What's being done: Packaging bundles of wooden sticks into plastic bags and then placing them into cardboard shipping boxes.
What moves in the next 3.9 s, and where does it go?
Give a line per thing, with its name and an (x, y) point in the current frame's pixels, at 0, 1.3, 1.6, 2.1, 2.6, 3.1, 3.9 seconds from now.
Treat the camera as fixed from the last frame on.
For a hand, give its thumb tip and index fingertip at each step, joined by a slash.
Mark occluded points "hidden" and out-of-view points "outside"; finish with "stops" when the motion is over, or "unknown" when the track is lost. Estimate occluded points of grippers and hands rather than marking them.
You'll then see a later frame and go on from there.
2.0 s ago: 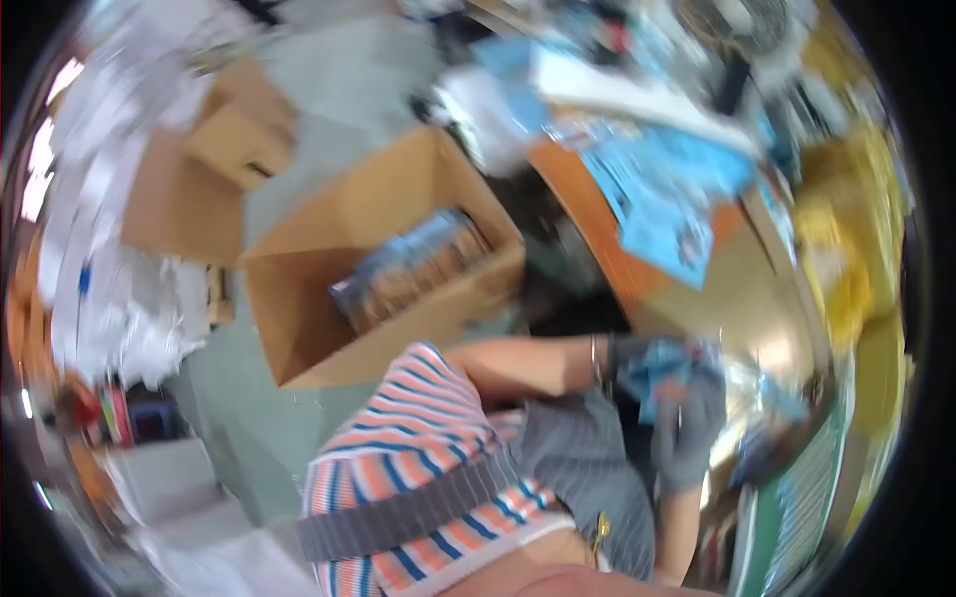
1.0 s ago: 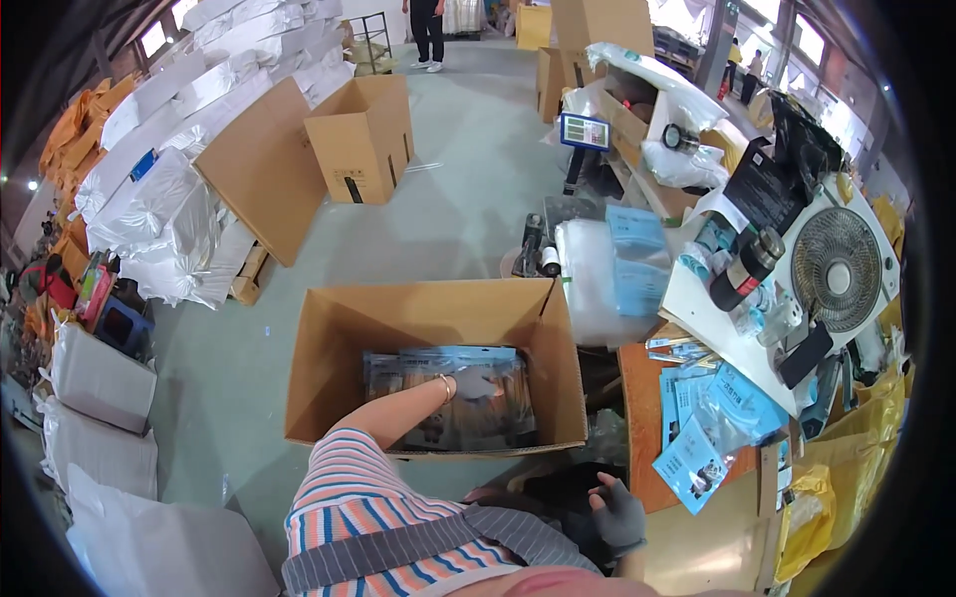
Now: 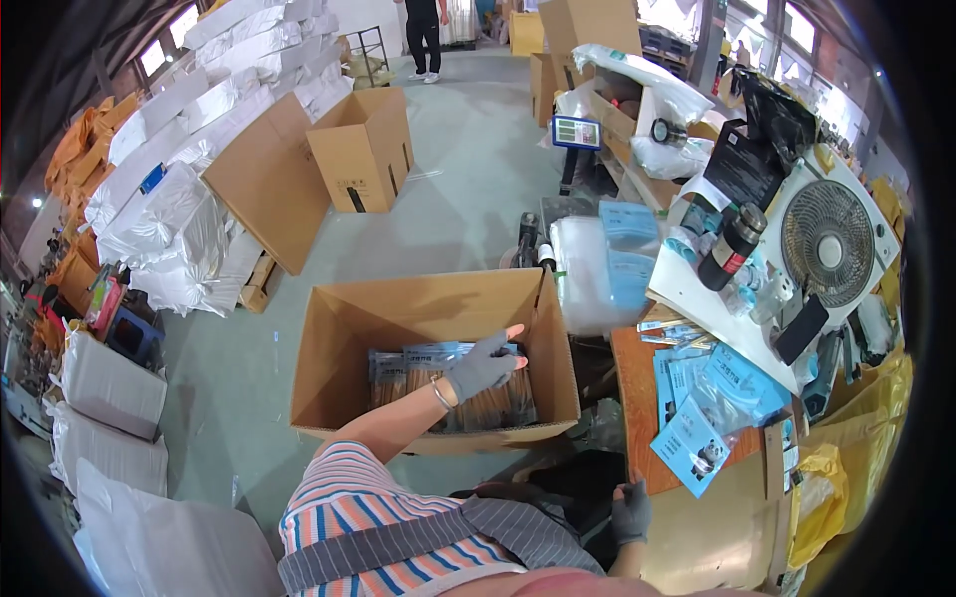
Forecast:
chopstick pair in clear sleeve: hidden hidden hidden hidden outside (758, 539) (725, 591)
left hand: (522, 361)/(520, 327) (696, 560)/(712, 545) (704, 561)/(717, 546) unknown
right hand: (618, 494)/(636, 470) outside unknown

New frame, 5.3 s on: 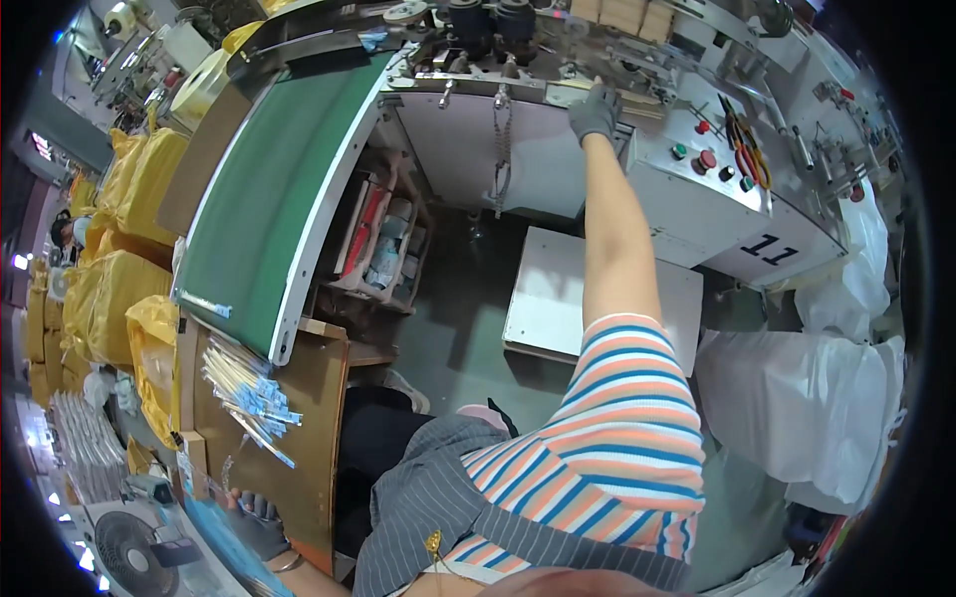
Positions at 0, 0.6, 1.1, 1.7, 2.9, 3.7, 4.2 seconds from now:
bundle of wrapped wooden chopsticks: (246, 391) (246, 391) (246, 391) (266, 357) (262, 429) (250, 505) (311, 534)
chopstick pair in clear sleeve: (229, 481) (228, 436) outside (272, 588) hidden hidden hidden
left hand: (225, 496)/(233, 493) (251, 479)/(274, 474) outside (282, 596)/outside (220, 417)/(244, 413) (259, 510)/(234, 488) (291, 549)/(286, 558)
right hand: (577, 98)/(592, 82) (226, 448)/(231, 449) (151, 324)/(146, 307) (253, 299)/(254, 270) (235, 423)/(255, 408) (237, 525)/(215, 490) (260, 510)/(272, 511)

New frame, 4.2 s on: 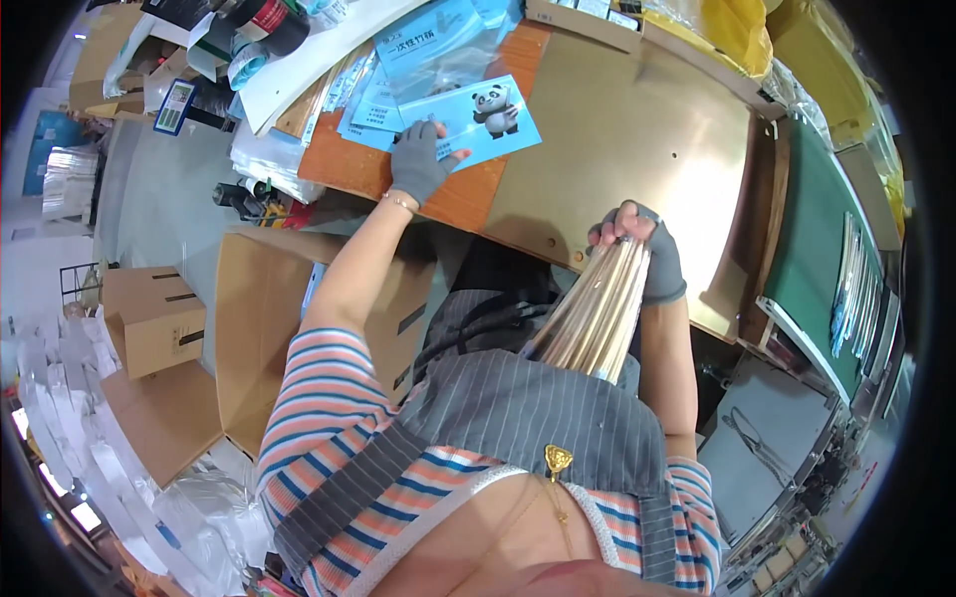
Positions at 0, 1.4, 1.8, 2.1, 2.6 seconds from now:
bundle of wrapped wooden chopsticks: (597, 306) (585, 301) (608, 347) (575, 350) (725, 249)
blue panda-print plastic bag: (447, 84) (667, 185) (666, 217) (580, 295) (708, 195)
left hand: (464, 144)/(443, 130) (635, 201)/(618, 196) (608, 286)/(612, 277) (550, 364)/(538, 357) (693, 109)/(672, 92)
right hand: (635, 217)/(626, 233) (634, 237)/(636, 205) (678, 245)/(668, 221) (599, 367)/(596, 349) (799, 211)/(807, 180)

